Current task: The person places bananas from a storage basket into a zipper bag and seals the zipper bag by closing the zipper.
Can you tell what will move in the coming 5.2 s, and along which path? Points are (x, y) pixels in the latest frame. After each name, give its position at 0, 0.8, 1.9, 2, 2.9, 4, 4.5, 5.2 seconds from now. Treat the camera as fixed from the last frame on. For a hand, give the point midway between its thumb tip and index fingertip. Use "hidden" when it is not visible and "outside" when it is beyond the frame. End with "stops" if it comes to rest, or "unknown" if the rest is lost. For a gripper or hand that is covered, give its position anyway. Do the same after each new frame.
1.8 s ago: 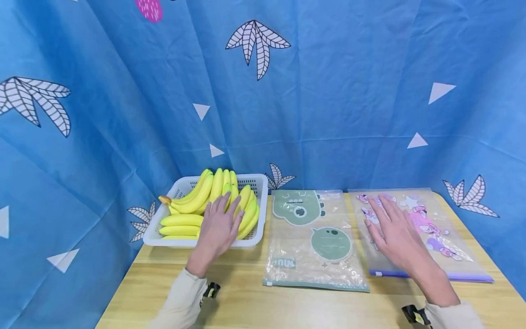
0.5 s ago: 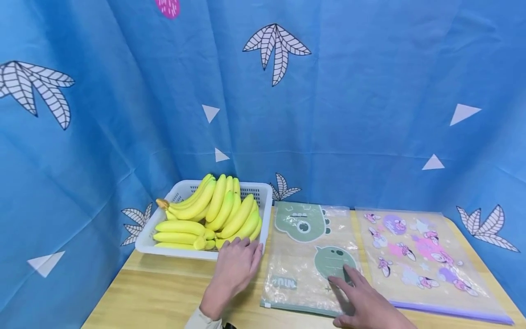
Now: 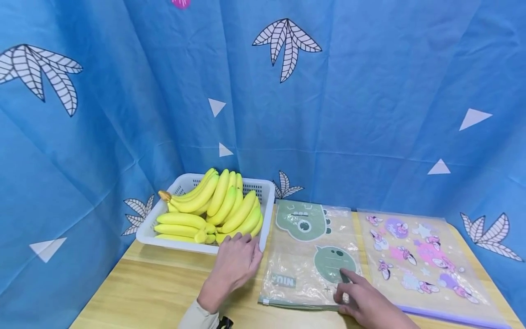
clear zipper bag with green dinosaur print: (313, 256) (318, 253) (324, 249) (326, 252) (350, 262) (364, 256) (362, 228) (324, 242)
left hand: (254, 249) (257, 250) (258, 248) (258, 248) (258, 248) (260, 247) (259, 247) (274, 244)
right hand: (334, 309) (347, 294) (361, 278) (363, 282) (403, 267) (420, 226) (384, 209) (346, 230)

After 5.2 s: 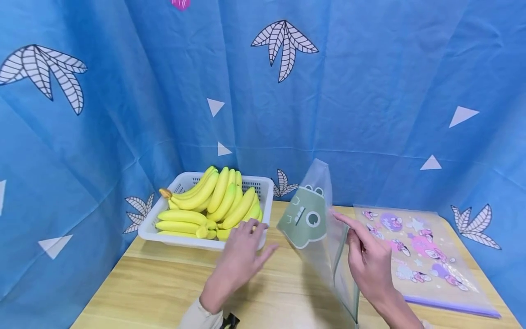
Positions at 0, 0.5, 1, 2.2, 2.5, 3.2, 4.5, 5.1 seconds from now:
clear zipper bag with green dinosaur print: (321, 234) (314, 224) (326, 219) (343, 226) (338, 225) (338, 217) (358, 226) (357, 216)
left hand: (273, 237) (328, 244) (326, 228) (311, 214) (306, 215) (302, 207) (311, 196) (312, 191)
right hand: (342, 221) (340, 208) (348, 227) (366, 213) (348, 222) (351, 206) (376, 196) (370, 178)

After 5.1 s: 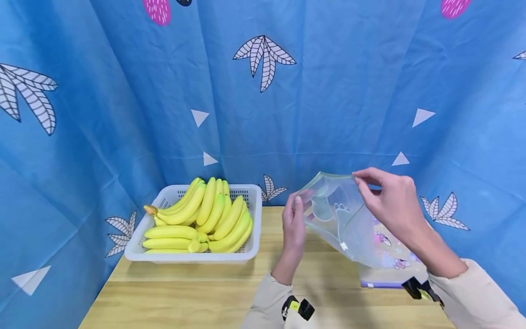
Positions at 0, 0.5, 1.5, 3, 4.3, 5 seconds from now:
clear zipper bag with green dinosaur print: (344, 216) (343, 213) (352, 207) (350, 211) (344, 216) (347, 226)
banana bunch with yellow stem: (172, 239) (172, 239) (167, 239) (227, 204) (252, 208) (301, 230)
left hand: (300, 195) (290, 198) (200, 241) (202, 198) (228, 205) (261, 208)
right hand: (352, 179) (349, 165) (357, 160) (356, 168) (350, 174) (342, 184)

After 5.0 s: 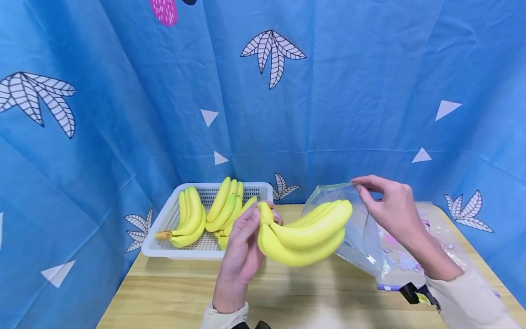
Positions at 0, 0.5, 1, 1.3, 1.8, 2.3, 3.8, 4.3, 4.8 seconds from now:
clear zipper bag with green dinosaur print: (358, 230) (357, 241) (351, 234) (352, 220) (375, 215) (363, 222) stops
banana bunch with yellow stem: (304, 234) (322, 234) (328, 228) (330, 224) (341, 229) (334, 227) (342, 220) (349, 213) hidden
left hand: (263, 209) (299, 218) (309, 220) (322, 228) (350, 258) (349, 258) (346, 247) (340, 235) unknown
right hand: (353, 185) (343, 203) (346, 214) (356, 225) (361, 232) (357, 241) (364, 264) (369, 266) (366, 256)

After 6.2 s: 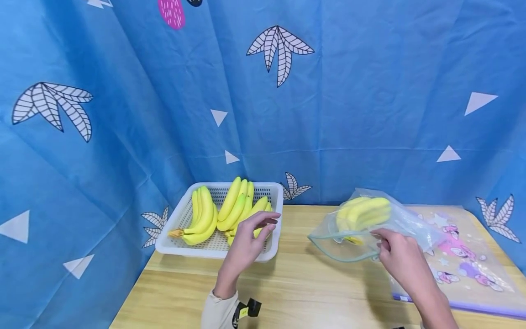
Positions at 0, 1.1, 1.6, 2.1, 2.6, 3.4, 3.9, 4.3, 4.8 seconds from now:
banana bunch with brown stem: (200, 218) (200, 218) (200, 218) (200, 218) (200, 218) (213, 227) (216, 228) (213, 222) (216, 219)
left hand: (274, 222) (227, 217) (209, 211) (202, 207) (190, 220) (176, 240) (181, 233) (186, 215) (186, 216)

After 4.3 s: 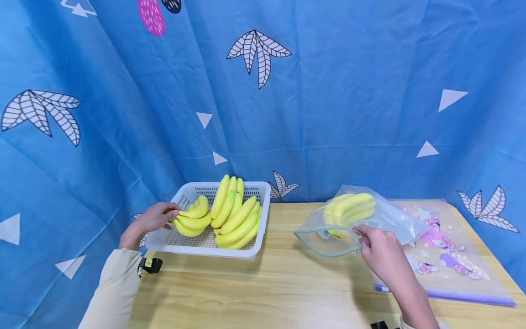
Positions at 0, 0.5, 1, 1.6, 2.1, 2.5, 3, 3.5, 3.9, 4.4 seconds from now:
banana bunch with brown stem: (192, 218) (196, 216) (199, 216) (196, 196) (193, 190) (212, 195) (227, 207) (268, 228) (287, 239) (287, 227)
left hand: (175, 214) (175, 216) (170, 216) (168, 204) (162, 202) (180, 198) (218, 203) (261, 221) (283, 233) (283, 229)

